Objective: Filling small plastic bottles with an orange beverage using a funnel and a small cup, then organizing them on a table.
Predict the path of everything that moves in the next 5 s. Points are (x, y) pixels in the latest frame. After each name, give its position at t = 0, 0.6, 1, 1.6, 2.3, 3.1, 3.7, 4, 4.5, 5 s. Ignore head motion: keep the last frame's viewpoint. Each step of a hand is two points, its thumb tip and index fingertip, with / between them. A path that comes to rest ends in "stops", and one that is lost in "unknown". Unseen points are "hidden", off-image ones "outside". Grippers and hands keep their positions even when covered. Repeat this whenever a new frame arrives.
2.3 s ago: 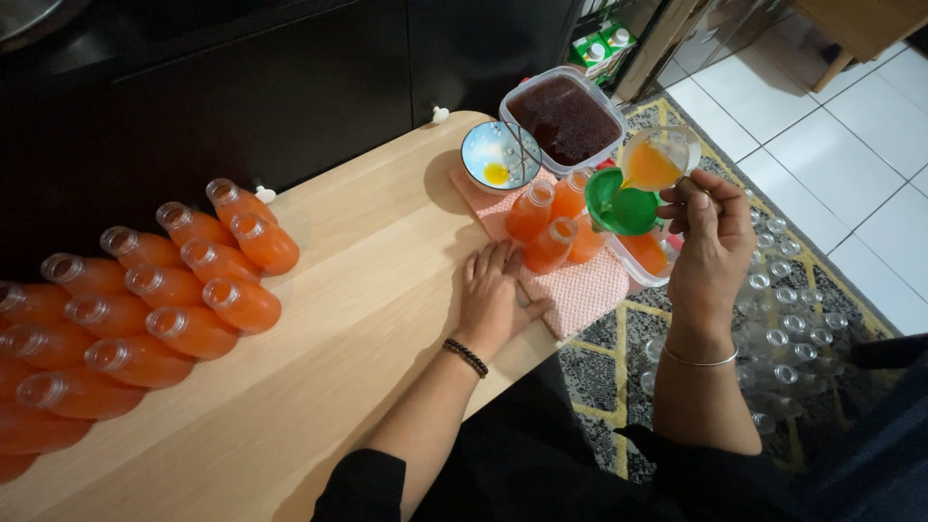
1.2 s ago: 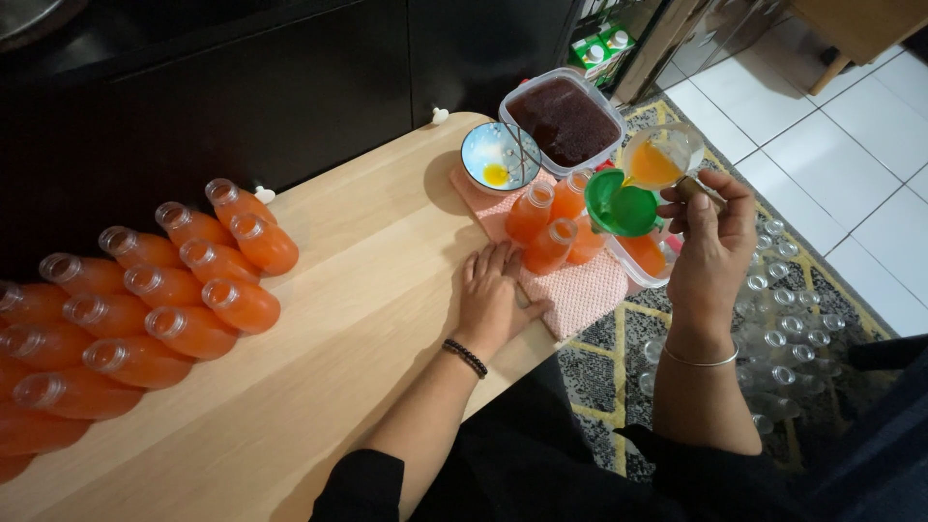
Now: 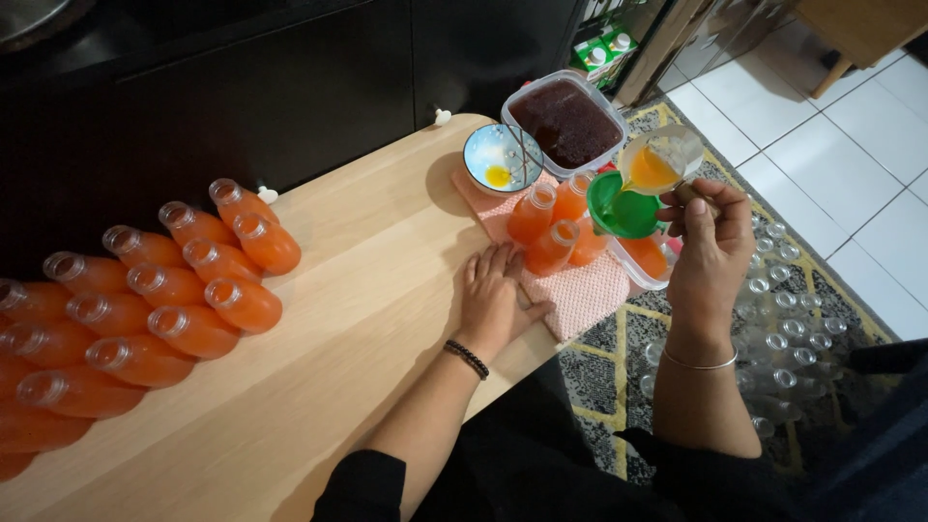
right hand: (696, 200)/(698, 182) (696, 201)/(699, 182) (693, 201)/(697, 183) (696, 200)/(700, 182) (692, 200)/(695, 180) (688, 201)/(693, 181) (676, 203)/(683, 187) (694, 201)/(692, 189) (636, 233)/(639, 213) (652, 215)/(647, 215)

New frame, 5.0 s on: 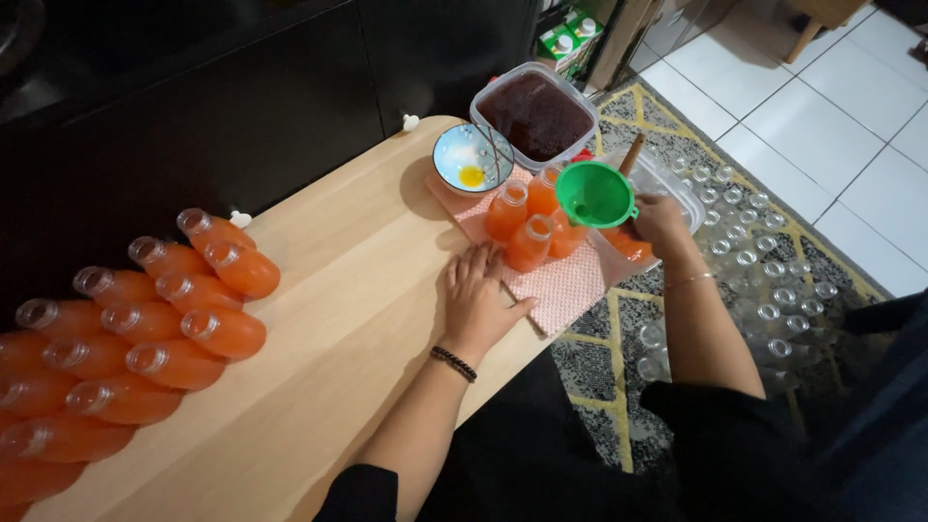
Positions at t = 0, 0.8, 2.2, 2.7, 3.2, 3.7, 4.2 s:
small clear measuring cup with wooden handle: hidden (635, 186) (629, 155) (612, 160) stops
right hand: (631, 200)/(627, 200) (663, 203)/(658, 201) (692, 175)/(676, 160) (659, 189)/(656, 167) (654, 194)/(656, 170) (649, 192)/(652, 171) (647, 194)/(651, 170)

